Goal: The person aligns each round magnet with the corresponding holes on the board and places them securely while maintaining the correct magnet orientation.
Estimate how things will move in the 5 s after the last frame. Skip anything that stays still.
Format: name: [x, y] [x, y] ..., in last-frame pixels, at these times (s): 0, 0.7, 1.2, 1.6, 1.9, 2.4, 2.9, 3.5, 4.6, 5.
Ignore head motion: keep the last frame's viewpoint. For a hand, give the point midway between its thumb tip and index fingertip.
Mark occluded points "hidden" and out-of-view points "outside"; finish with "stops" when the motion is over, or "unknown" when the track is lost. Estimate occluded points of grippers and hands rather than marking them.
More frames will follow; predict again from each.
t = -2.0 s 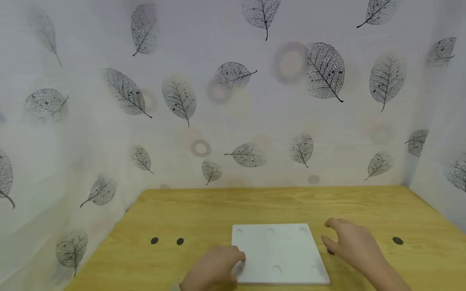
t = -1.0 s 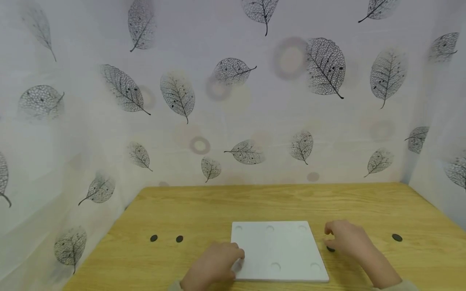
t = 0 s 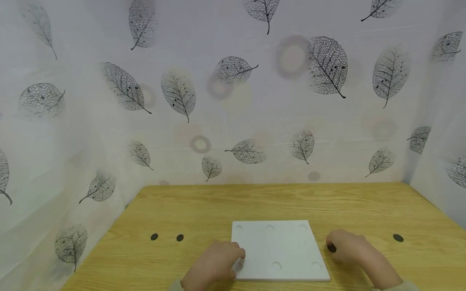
round black magnet: [331, 247] [335, 256] [335, 259] [335, 260] [335, 259] [328, 256] [321, 256] [316, 261] [315, 264] [315, 264]
right hand: [331, 254] [337, 257] [338, 260] [338, 260] [339, 259] [332, 257] [323, 259] [318, 265] stops

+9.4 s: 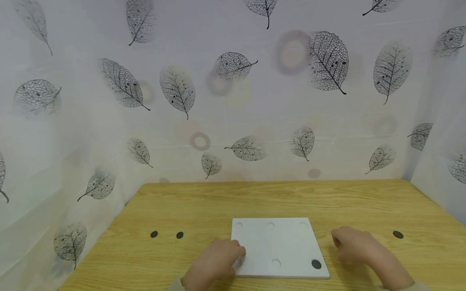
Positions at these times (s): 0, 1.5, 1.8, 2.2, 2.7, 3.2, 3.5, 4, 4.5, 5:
left hand: [238, 270] [238, 280] [240, 283] stops

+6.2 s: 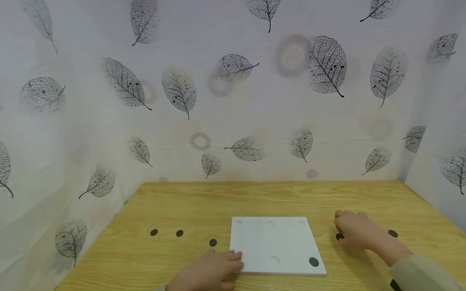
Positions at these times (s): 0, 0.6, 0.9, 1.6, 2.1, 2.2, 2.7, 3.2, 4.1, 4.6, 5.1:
round black magnet: [340, 237] [318, 229] [312, 226] [302, 223] stops
right hand: [341, 240] [320, 232] [313, 230] [304, 227] [303, 226] [302, 226] [302, 226] [302, 226] [301, 226] [304, 227] [321, 227]

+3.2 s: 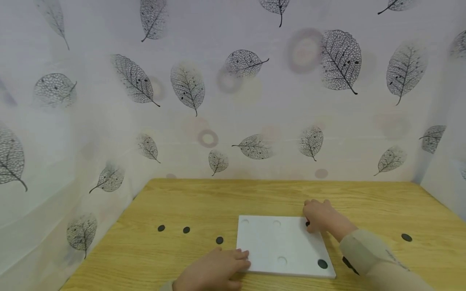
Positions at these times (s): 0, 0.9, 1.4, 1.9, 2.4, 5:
right hand: [311, 227] [310, 227] [313, 228] [331, 228] [361, 231] unknown

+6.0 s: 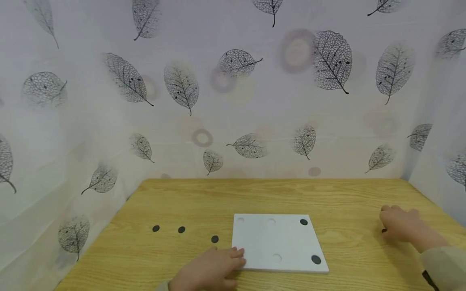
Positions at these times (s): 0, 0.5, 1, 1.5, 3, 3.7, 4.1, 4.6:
round black magnet: [384, 230] [364, 227] [356, 227] [342, 226] [282, 215] [272, 221] stops
right hand: [387, 231] [367, 230] [359, 230] [345, 229] [285, 218] [274, 222] stops

